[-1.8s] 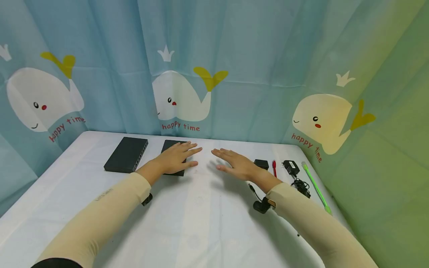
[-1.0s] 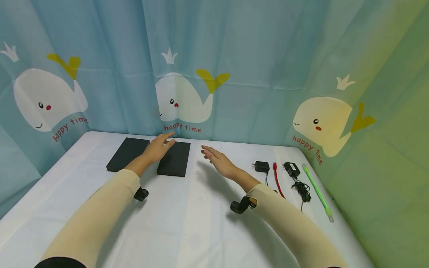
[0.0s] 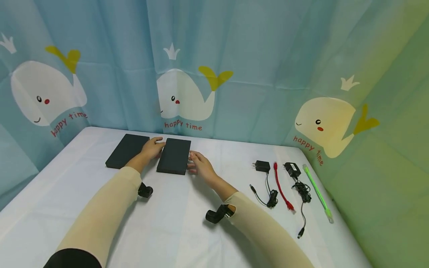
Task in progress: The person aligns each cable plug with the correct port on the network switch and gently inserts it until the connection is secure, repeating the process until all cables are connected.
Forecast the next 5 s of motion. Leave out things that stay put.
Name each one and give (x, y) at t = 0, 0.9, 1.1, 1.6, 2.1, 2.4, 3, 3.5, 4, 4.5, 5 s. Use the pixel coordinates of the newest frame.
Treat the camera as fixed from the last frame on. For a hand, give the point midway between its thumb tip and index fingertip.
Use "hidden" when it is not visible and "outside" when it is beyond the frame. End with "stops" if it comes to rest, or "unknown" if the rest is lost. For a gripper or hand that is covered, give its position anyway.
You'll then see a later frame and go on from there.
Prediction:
black network switch: (174, 156) (174, 156) (175, 156) (178, 160) (185, 165) (190, 169) (198, 177) (199, 177) (199, 177) (199, 175) (199, 172)
left hand: (172, 140) (173, 143) (174, 144) (176, 148) (182, 153) (187, 157) (194, 163) (195, 156) (196, 157) (190, 159) (185, 163)
right hand: (198, 153) (193, 161) (193, 162) (198, 167) (205, 172) (211, 177) (219, 184) (220, 188) (220, 187) (224, 181) (229, 170)

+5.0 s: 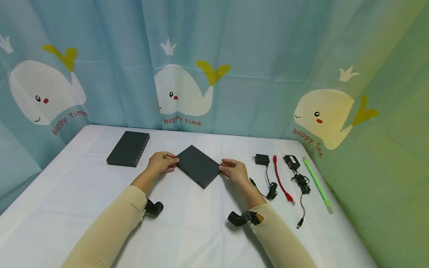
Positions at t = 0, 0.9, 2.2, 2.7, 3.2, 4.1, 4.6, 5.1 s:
black network switch: (198, 166) (198, 166) (197, 165) (197, 163) (198, 159) (200, 153) stops
left hand: (185, 159) (186, 154) (190, 153) (187, 155) (188, 153) (190, 146) stops
right hand: (229, 164) (223, 174) (225, 168) (226, 162) (226, 158) (228, 153) (252, 163) (261, 177)

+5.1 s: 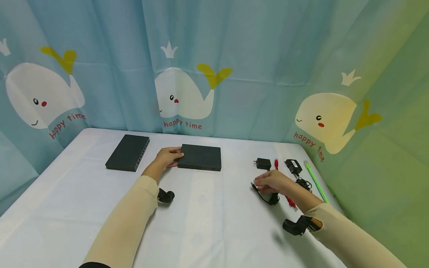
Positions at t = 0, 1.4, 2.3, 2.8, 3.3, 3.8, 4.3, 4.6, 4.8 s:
right hand: (263, 182) (259, 187) (244, 181) (234, 178) (234, 179) (229, 179) (224, 178) (222, 177) (221, 176)

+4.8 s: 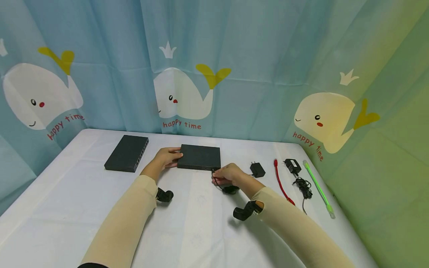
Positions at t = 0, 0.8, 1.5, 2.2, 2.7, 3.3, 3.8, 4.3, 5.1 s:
black power adapter with cable: (257, 170) (257, 170) (257, 170) (257, 169) (257, 169) (257, 170) (233, 185) (233, 185) (256, 170)
right hand: (220, 176) (225, 172) (224, 172) (225, 171) (224, 171) (224, 170) (236, 164) (267, 158) (267, 170)

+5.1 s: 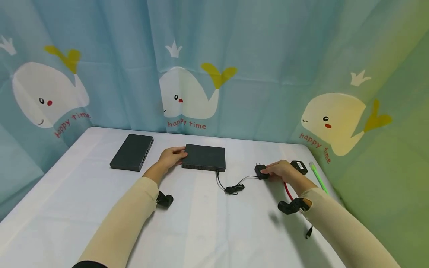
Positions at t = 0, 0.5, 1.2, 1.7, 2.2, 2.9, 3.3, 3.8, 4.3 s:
black power adapter with cable: (261, 171) (261, 171) (258, 170) (256, 169) (249, 166) (237, 160) (232, 158) (228, 158) (222, 158)
right hand: (272, 171) (272, 172) (268, 172) (267, 170) (261, 164) (249, 158) (245, 156) (242, 155) (234, 156)

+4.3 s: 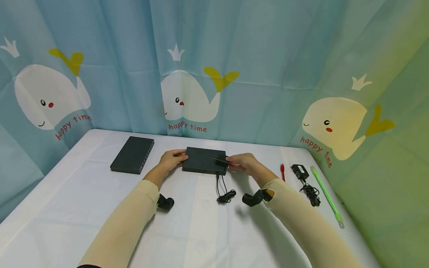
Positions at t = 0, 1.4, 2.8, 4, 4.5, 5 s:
black power adapter with cable: (223, 161) (212, 157) (201, 156) stops
right hand: (235, 160) (224, 154) (214, 152) (232, 168) stops

